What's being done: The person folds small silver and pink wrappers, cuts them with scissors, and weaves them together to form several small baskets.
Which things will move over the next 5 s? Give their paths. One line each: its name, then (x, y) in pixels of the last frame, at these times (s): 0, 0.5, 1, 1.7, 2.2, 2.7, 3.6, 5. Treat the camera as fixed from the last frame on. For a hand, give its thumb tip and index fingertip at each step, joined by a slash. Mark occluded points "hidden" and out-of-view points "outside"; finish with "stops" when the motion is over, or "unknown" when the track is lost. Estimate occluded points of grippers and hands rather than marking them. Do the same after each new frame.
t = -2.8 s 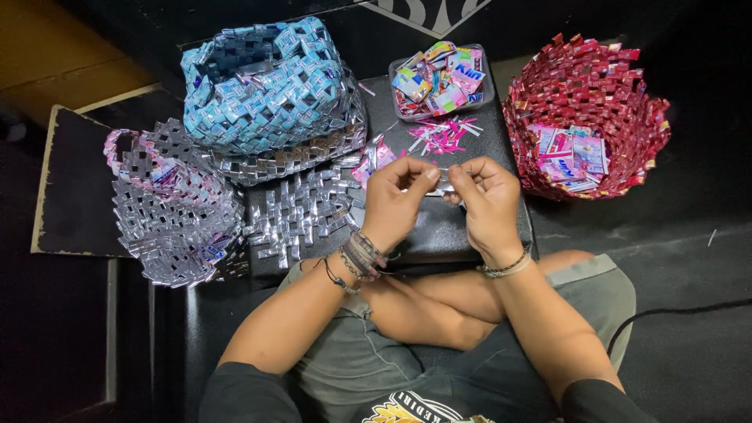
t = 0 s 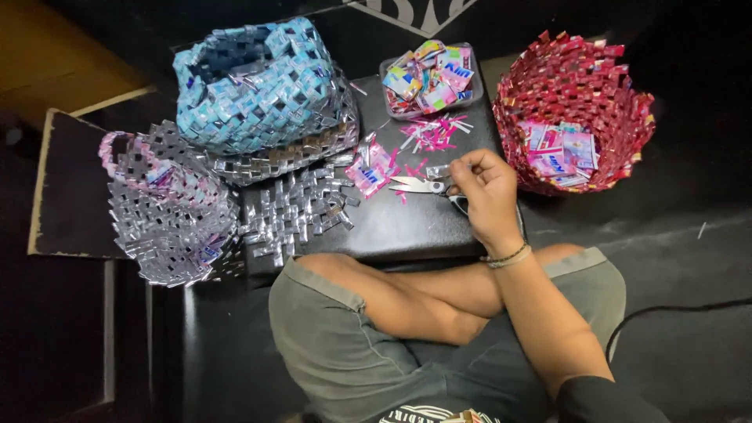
right hand: (454, 162)/(454, 168) (457, 162)/(458, 169) (448, 166)/(449, 173) (440, 169)/(440, 175) (453, 160)/(449, 168) (449, 167)/(446, 175) (462, 158)/(451, 166) (450, 169)/(452, 154)

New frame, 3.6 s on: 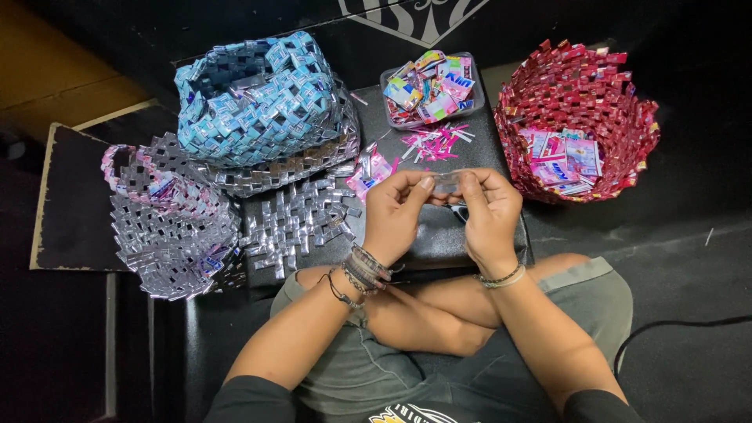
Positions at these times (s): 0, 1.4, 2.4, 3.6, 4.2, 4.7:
small silver and pink wrapper: (445, 183) (440, 183) (428, 177) (406, 208) (429, 224) (417, 232)
left hand: (430, 182)/(437, 178) (422, 179)/(425, 171) (424, 180)/(429, 184) (397, 212)/(390, 194) (415, 228)/(406, 215) (397, 223)/(404, 215)
right hand: (466, 172)/(455, 180) (454, 183)/(456, 168) (440, 187)/(440, 174) (408, 229)/(415, 212) (434, 232)/(448, 200) (438, 227)/(435, 211)

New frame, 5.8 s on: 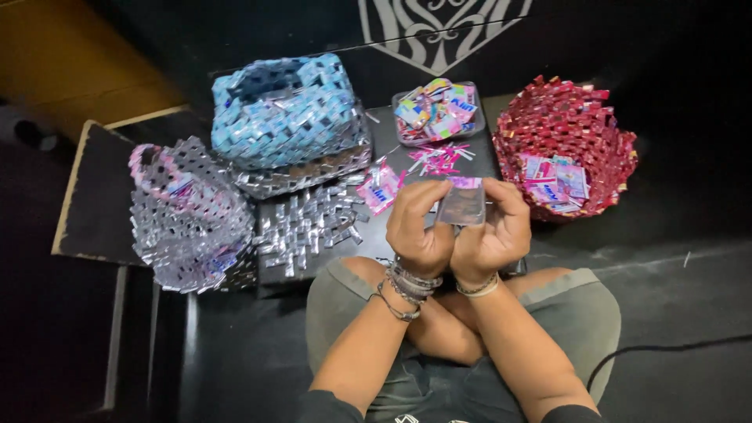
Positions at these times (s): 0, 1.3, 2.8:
small silver and pink wrapper: (462, 203) (451, 243) (465, 203)
left hand: (446, 194)/(451, 186) (453, 264)/(430, 233) (462, 199)/(456, 203)
right hand: (477, 199)/(481, 186) (468, 263)/(479, 256) (493, 193)/(479, 197)

